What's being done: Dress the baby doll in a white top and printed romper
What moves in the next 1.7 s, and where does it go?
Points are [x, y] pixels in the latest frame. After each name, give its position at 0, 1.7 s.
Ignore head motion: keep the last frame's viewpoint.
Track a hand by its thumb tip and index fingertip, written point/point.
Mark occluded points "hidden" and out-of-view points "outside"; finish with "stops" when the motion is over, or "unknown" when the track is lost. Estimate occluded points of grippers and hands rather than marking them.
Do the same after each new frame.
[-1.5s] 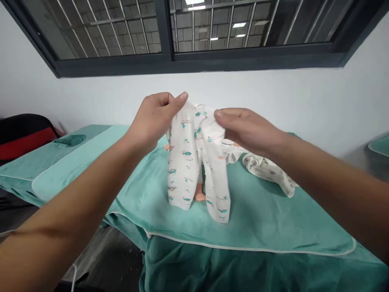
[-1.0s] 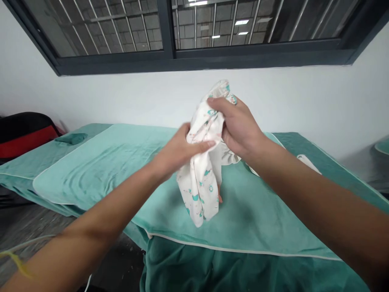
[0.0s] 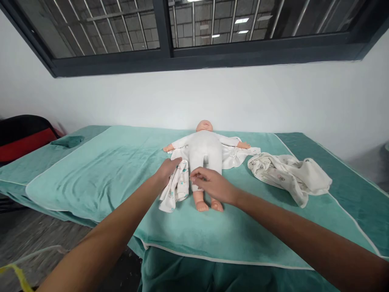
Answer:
baby doll: [205, 150] [144, 137]
left hand: [185, 158]/[181, 162] [139, 134]/[143, 144]
right hand: [191, 178]/[190, 180] [155, 123]/[161, 121]

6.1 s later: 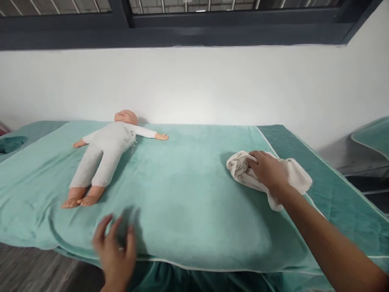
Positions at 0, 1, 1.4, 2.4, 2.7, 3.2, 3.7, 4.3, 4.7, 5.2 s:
white long-sleeved baby top with faint print: [280, 176] [223, 125] [177, 117] [162, 134] [179, 155] [180, 162] [191, 164] [179, 170] [188, 177] [188, 182]
printed cream romper: [243, 169] [187, 184] [187, 184] [261, 208] [283, 215] stops
left hand: [134, 223]/[126, 212] [178, 89]/[183, 82] [122, 88]/[121, 80] [146, 60]/[148, 53] [178, 82]/[183, 77] [163, 116]/[176, 107] [154, 155]/[171, 152] [137, 143]/[143, 139] [150, 161]/[149, 158] [181, 167]/[182, 162]
right hand: [249, 158]/[248, 156] [257, 84]/[252, 88] [228, 111]/[230, 107] unknown

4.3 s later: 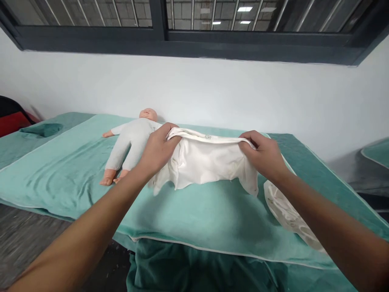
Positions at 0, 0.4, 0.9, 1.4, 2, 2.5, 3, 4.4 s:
white long-sleeved baby top with faint print: [207, 161] [213, 168] [203, 177] [204, 177] [202, 174] [207, 168] [206, 165] [208, 162]
left hand: [178, 135]/[180, 133] [183, 151]/[179, 149] [198, 163]/[198, 158] [200, 158]/[197, 152] [197, 149]/[194, 140] [199, 148]/[192, 139] [201, 146]/[194, 138] [203, 179]/[203, 171]
right hand: [245, 143]/[240, 142] [246, 141]/[246, 144] [205, 164]/[207, 156] [206, 160]/[205, 153] [203, 155]/[204, 148] [217, 150]/[216, 142] [211, 148]/[216, 142] [233, 159]/[230, 148]

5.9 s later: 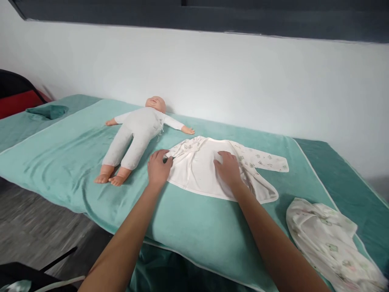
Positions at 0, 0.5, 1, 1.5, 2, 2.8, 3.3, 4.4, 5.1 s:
baby doll: [142, 124] [142, 124] [142, 124] [142, 124] [142, 124] [142, 124] [142, 124] [193, 139] [222, 157]
white long-sleeved baby top with faint print: [207, 168] [213, 171] [213, 171] [212, 170] [213, 169] [212, 167] [233, 174] stops
left hand: [169, 157]/[169, 152] [162, 150]/[162, 148] [175, 168]/[173, 164] [170, 170]/[173, 165] [171, 171]/[174, 168] [172, 171]/[174, 166] [142, 160]/[146, 151] [179, 147]/[181, 140] [213, 169]/[204, 157]
right hand: [216, 159]/[215, 152] [201, 144]/[203, 139] [206, 141]/[208, 137] [209, 149]/[205, 142] [251, 160]/[249, 161] [245, 165]/[250, 158] [194, 139]/[200, 132] [201, 110]/[200, 108] [228, 131]/[232, 124]

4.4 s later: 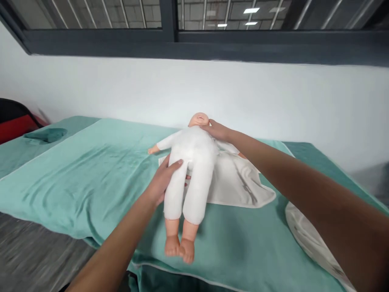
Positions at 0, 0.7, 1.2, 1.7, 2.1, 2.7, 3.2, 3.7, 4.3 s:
baby doll: [193, 152] [221, 166] [222, 170] [222, 169] [227, 172] [230, 170] [231, 169] [229, 167] [220, 166]
white long-sleeved baby top with faint print: [231, 180] [231, 180] [231, 180] [196, 182] [196, 180] [195, 181] [196, 180] [195, 178] [192, 170]
left hand: [182, 160]/[182, 153] [215, 177]/[204, 167] [202, 178]/[204, 172] [192, 167]/[190, 160] [180, 158]/[181, 159] [181, 158]/[180, 158] [187, 160]/[186, 160] [185, 158]/[183, 158] [197, 149]/[194, 148]
right hand: [198, 125]/[196, 123] [223, 141]/[226, 134] [189, 153]/[189, 148] [187, 154]/[190, 150] [189, 154]/[194, 150] [191, 159]/[198, 156] [194, 153]/[196, 151] [249, 157]/[247, 156] [236, 157]/[233, 150]

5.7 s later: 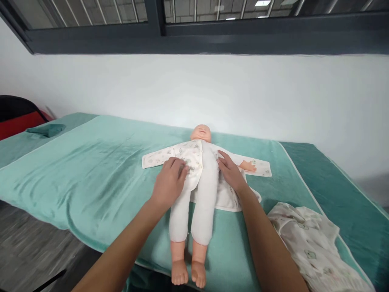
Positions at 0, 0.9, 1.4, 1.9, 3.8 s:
white long-sleeved baby top with faint print: [190, 161] [189, 162] [189, 162] [189, 162] [214, 166]
left hand: [186, 167]/[187, 166] [187, 191]/[192, 189] [182, 193]/[185, 193] [195, 172]/[196, 163] [222, 153]/[222, 147]
right hand: [217, 159]/[216, 150] [218, 160]/[217, 151] [245, 159]/[245, 155] [265, 157]/[264, 155] [242, 151]/[236, 151]

